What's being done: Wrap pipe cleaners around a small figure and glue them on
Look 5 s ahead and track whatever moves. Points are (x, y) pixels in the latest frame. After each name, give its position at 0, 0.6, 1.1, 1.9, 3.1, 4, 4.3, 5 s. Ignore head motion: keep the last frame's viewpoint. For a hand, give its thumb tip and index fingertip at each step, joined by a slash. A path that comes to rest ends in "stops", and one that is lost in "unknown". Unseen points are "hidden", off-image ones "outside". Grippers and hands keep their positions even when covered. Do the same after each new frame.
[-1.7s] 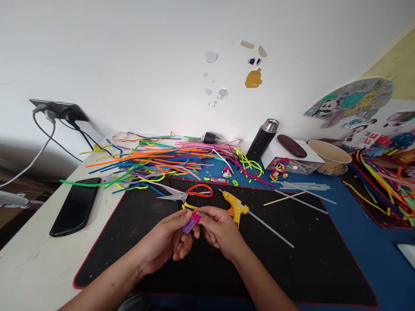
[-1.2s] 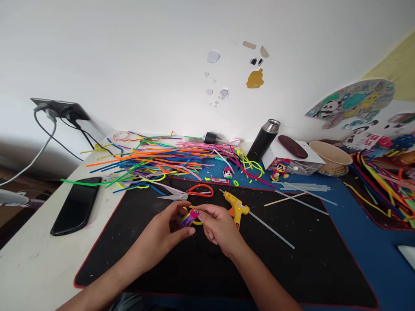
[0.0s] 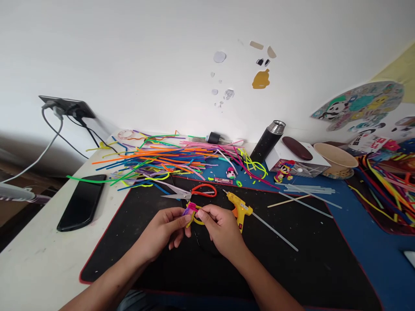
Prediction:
multicolored pipe cleaner bundle wrapped in magenta: (190, 211) (192, 215) (193, 217) (192, 221) (199, 211) (191, 204) (187, 205) (189, 212)
short yellow pipe cleaner piece: hidden hidden (192, 234) (193, 241) (208, 259) stops
left hand: (196, 215)/(190, 228) (193, 220)/(190, 231) (193, 221)/(193, 232) (192, 228)/(194, 235) (208, 223)/(204, 220) (198, 207)/(188, 223) (195, 208)/(184, 225) (191, 212)/(189, 226)
right hand: (199, 211)/(195, 218) (195, 211)/(198, 222) (196, 212)/(197, 220) (198, 214)/(199, 224) (203, 205)/(199, 207) (199, 208)/(196, 217) stops

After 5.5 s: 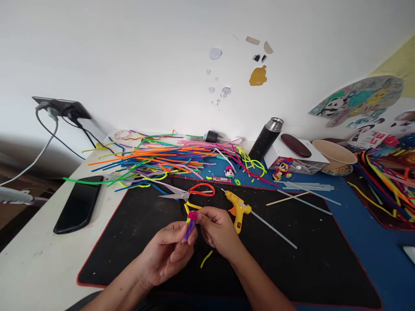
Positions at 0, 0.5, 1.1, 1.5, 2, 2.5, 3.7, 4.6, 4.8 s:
multicolored pipe cleaner bundle wrapped in magenta: (191, 224) (190, 226) (197, 216) (196, 210) (189, 205) (189, 207) (188, 226) (190, 228) (192, 227)
left hand: (189, 227)/(189, 242) (186, 234)/(179, 244) (201, 223)/(205, 226) (202, 214)/(198, 226) (197, 208)/(192, 225) (195, 208)/(194, 221) (188, 228)/(187, 242) (190, 236)/(179, 246) (194, 229)/(185, 241)
right hand: (195, 212)/(192, 222) (196, 217)/(183, 221) (204, 207)/(197, 209) (199, 206)/(195, 208) (199, 207)/(194, 216) (199, 208)/(194, 218) (194, 214)/(191, 225) (196, 220)/(183, 223) (197, 218)/(188, 221)

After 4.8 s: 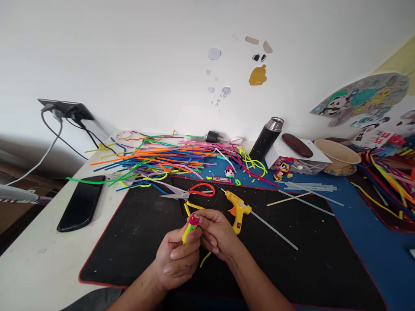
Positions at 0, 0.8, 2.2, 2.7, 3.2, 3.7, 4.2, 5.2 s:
multicolored pipe cleaner bundle wrapped in magenta: (191, 226) (191, 216) (193, 209) (192, 206) (192, 207) (192, 207) (192, 212) (194, 218)
left hand: (193, 229)/(184, 240) (191, 215)/(193, 222) (194, 218)/(189, 224) (194, 215)/(188, 220) (195, 209)/(189, 223) (195, 209)/(189, 225) (194, 210)/(191, 228) (190, 214)/(199, 218)
right hand: (196, 218)/(187, 221) (197, 207)/(191, 213) (196, 206)/(197, 219) (195, 210)/(195, 224) (196, 210)/(193, 223) (195, 210)/(190, 221) (193, 211)/(195, 226) (194, 211)/(199, 220)

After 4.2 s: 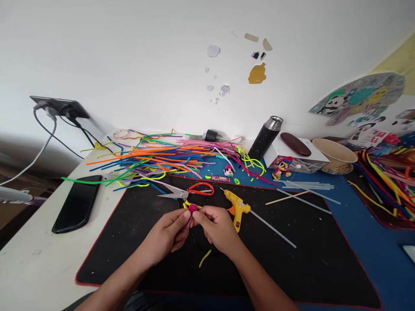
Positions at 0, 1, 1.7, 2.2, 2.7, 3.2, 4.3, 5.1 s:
multicolored pipe cleaner bundle wrapped in magenta: (191, 212) (193, 218) (191, 209) (190, 209) (192, 208) (193, 209) (181, 202) (208, 214)
left hand: (193, 210)/(190, 228) (189, 214)/(198, 218) (191, 217)/(196, 204) (188, 216)/(193, 203) (189, 216)/(189, 211) (190, 216)/(190, 214) (184, 207)/(178, 206) (212, 220)/(204, 217)
right hand: (192, 211)/(194, 226) (193, 211)/(198, 220) (192, 211)/(194, 220) (193, 211)/(196, 222) (193, 212)/(198, 223) (193, 212)/(199, 224) (237, 220)/(240, 223) (232, 212)/(238, 216)

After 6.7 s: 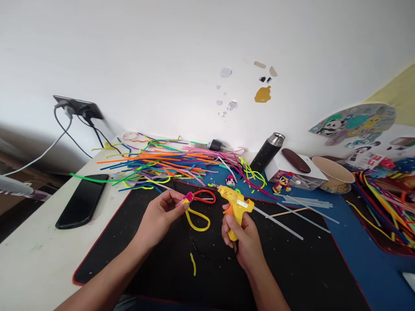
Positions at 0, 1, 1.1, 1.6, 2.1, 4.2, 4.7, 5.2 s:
yellow hot glue gun: (237, 202) (214, 216) (216, 212) (218, 214) (217, 213) hidden (216, 212) (217, 212)
right hand: (228, 212)/(224, 208) (213, 223)/(200, 232) (213, 218)/(203, 229) (209, 218)/(212, 247) (207, 218)/(205, 233) unknown

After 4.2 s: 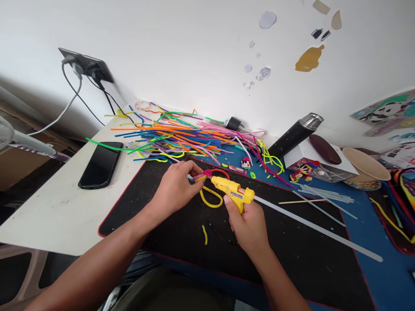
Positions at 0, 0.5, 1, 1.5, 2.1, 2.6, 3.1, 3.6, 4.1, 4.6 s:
yellow hot glue gun: hidden (233, 192) (234, 193) (233, 192) (233, 192) (234, 192) (233, 191) (233, 191) (232, 192) (253, 193)

